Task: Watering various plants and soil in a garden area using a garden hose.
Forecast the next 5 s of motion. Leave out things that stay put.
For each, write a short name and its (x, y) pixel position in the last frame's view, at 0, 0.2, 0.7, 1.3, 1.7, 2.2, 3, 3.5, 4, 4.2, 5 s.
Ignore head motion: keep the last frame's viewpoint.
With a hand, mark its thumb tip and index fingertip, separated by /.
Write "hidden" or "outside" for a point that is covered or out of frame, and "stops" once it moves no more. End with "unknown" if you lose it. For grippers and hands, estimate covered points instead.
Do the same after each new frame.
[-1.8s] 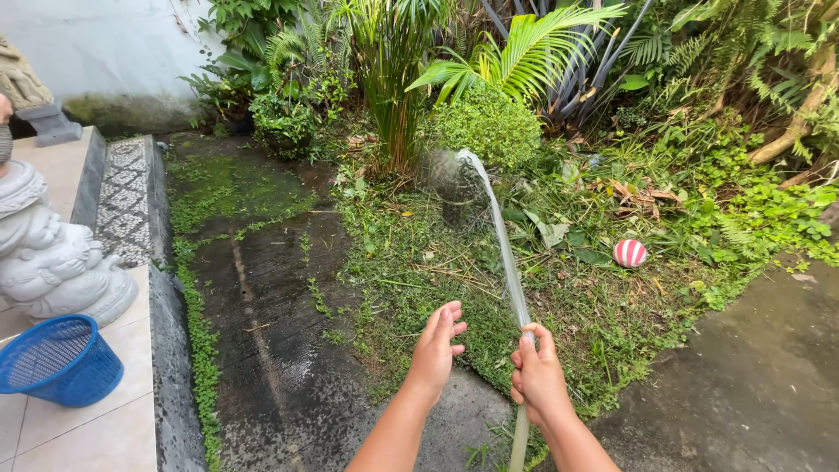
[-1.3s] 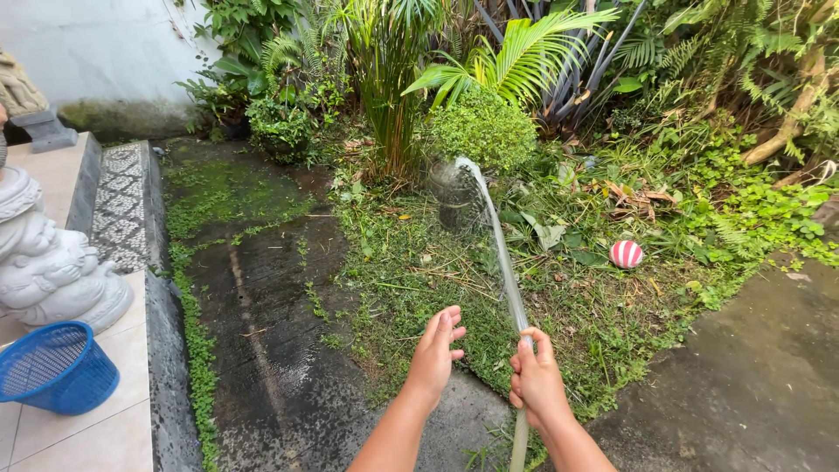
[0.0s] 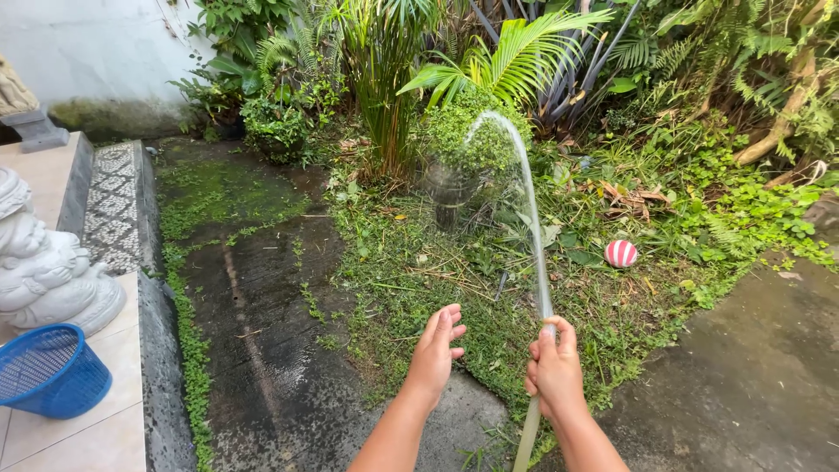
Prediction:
pale green garden hose: (534, 413) (536, 414) (538, 420) (539, 427) (536, 430) (530, 431) (530, 428) (533, 427) (542, 416) (552, 413) (595, 374)
left hand: (442, 313)/(459, 307) (446, 313)/(462, 305) (452, 314)/(467, 307) (451, 319)/(468, 312) (451, 320)/(468, 314) (447, 318)/(465, 313) (453, 317)/(470, 311) (453, 316)/(472, 310) (456, 308)/(473, 303) (453, 304)/(471, 299) (469, 287)/(484, 280)
right hand: (544, 330)/(543, 322) (543, 333)/(543, 322) (541, 338)/(538, 329) (540, 348)/(536, 340) (534, 352)/(531, 348) (527, 351)/(524, 347) (527, 349)/(523, 343) (532, 348)/(530, 342) (544, 334)/(542, 328) (553, 326)/(551, 318) (584, 289)/(579, 281)

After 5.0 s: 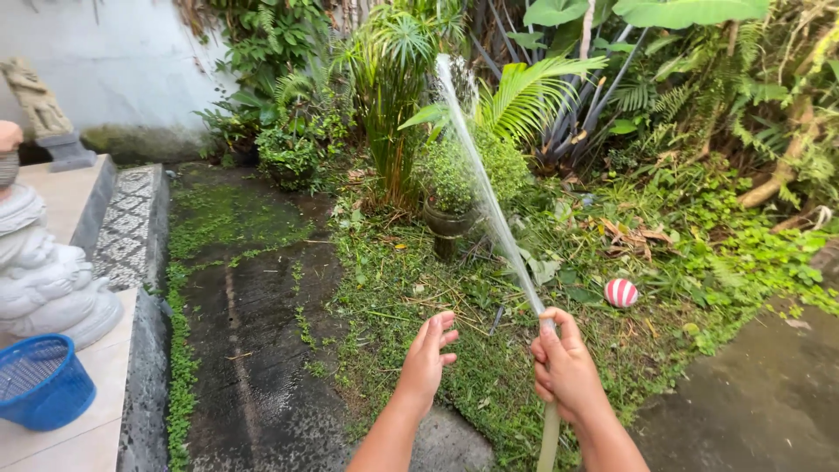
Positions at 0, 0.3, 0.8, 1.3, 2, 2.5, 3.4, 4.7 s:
pale green garden hose: (552, 417) (552, 403) (541, 409) (556, 412) (535, 411) (501, 413) (455, 434) (518, 412)
left hand: (432, 320)/(452, 313) (438, 322)/(456, 315) (427, 337)/(440, 327) (434, 336)/(447, 324) (411, 338)/(425, 325) (375, 348)/(392, 332) (336, 359)/(359, 343) (385, 352)/(402, 335)
right hand: (545, 328)/(540, 319) (551, 320)/(547, 310) (528, 330)/(521, 322) (539, 332)/(532, 322) (512, 331)/(504, 322) (475, 330)/(468, 324) (420, 356)/(414, 354) (497, 324)/(490, 317)

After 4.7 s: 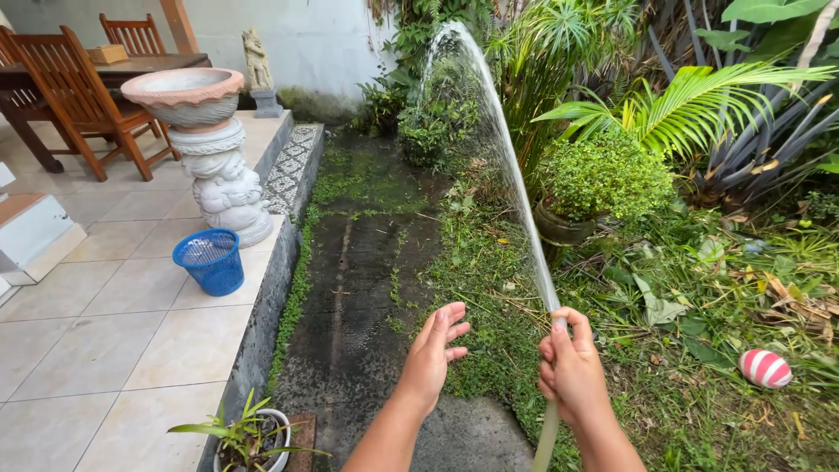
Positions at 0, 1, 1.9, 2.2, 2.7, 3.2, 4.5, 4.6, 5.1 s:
pale green garden hose: (552, 416) (570, 415) (571, 415) (571, 414) (569, 409) (569, 410) (564, 407) stops
left hand: (439, 311)/(461, 305) (460, 298)/(478, 291) stops
right hand: (558, 325)/(552, 317) (576, 324)/(570, 317) (578, 325)/(573, 317) (577, 324)/(572, 316) (574, 323)/(568, 314) (575, 322)/(568, 314) (568, 321)/(562, 313) stops

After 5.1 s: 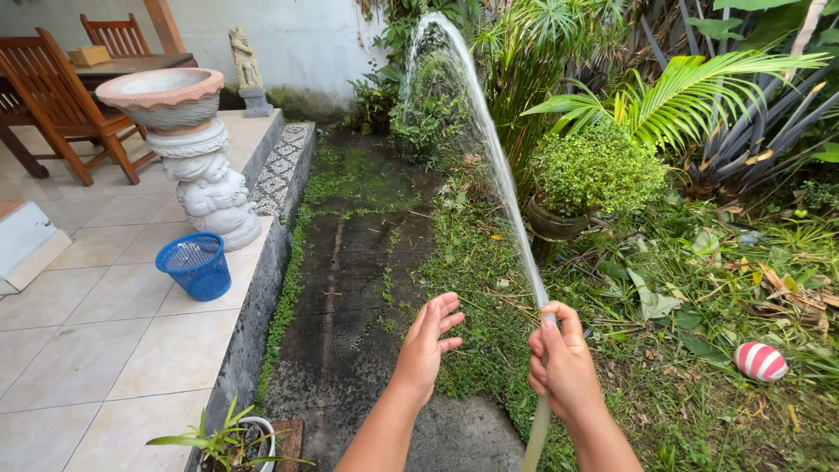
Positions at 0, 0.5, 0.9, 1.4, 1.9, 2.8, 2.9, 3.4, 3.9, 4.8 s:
pale green garden hose: (543, 410) (541, 405) (539, 403) (538, 403) (537, 403) (546, 398) (548, 399) (570, 418) (580, 432) (525, 385)
left hand: (432, 301)/(455, 295) (428, 302)/(452, 295) (425, 302)/(448, 294) (424, 302)/(447, 295) (425, 302)/(449, 295) (426, 302)/(450, 296) (427, 302)/(451, 295) (449, 309)/(474, 305) (464, 308)/(492, 306) (423, 280)/(454, 283)
right hand: (547, 320)/(542, 312) (548, 316)/(545, 307) (548, 315)/(545, 306) (547, 314)/(543, 307) (547, 315)/(543, 307) (570, 309)/(566, 301) (574, 309)/(570, 301) (607, 327)/(603, 319) (627, 340)/(627, 331) (559, 307)/(557, 298)

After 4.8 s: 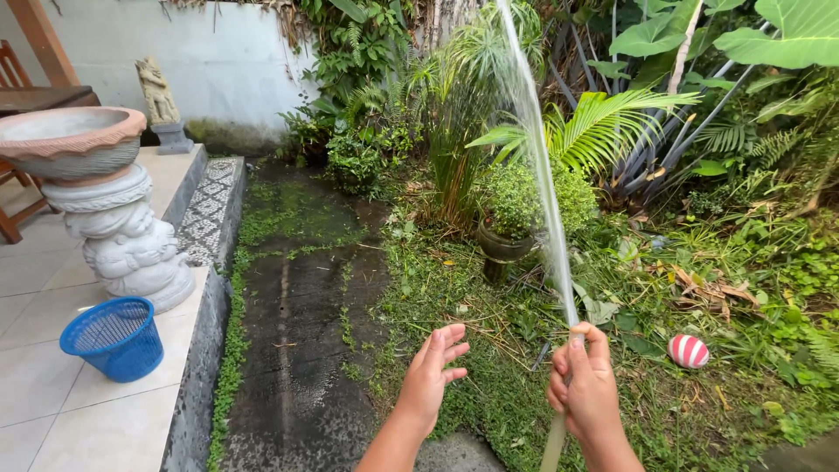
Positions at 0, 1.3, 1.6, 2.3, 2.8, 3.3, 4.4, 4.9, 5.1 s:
pale green garden hose: (557, 427) (530, 454) (518, 470) outside outside outside outside outside outside
left hand: (435, 330)/(462, 326) (402, 354)/(432, 349) (392, 367)/(424, 361) (399, 388)/(432, 384) (416, 392)/(448, 390) (475, 416)/(503, 412) (488, 410)/(516, 405) (481, 406)/(508, 403) (478, 403)/(506, 401)
right hand: (576, 340)/(572, 331) (546, 365)/(541, 356) (534, 380)/(529, 371) (523, 402)/(519, 393) (584, 433)/(581, 426) outside/(590, 467) outside outside/(588, 466) outside/(584, 467)

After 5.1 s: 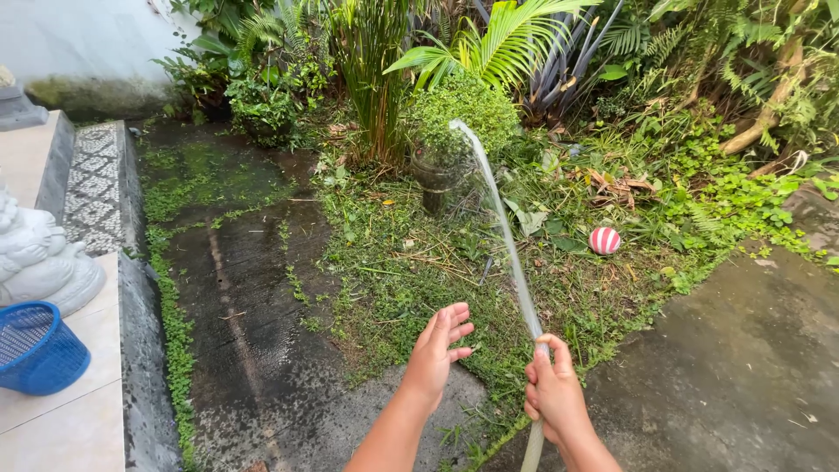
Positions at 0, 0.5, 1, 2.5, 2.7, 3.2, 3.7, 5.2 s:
pale green garden hose: (536, 430) (531, 430) (527, 428) (525, 417) (514, 411) (483, 363) (482, 366) (546, 409)
left hand: (442, 310)/(466, 305) (434, 311)/(458, 306) (429, 310)/(454, 304) (440, 309)/(464, 305) (479, 351)/(491, 347) (482, 394)/(487, 408) (474, 400)/(480, 417) (441, 336)/(452, 333)
right hand: (538, 352)/(535, 342) (532, 352)/(528, 343) (527, 353)/(524, 344) (527, 346)/(525, 338) (520, 338)/(518, 331) (500, 314)/(489, 310) (485, 281)/(481, 284) (582, 354)/(583, 343)

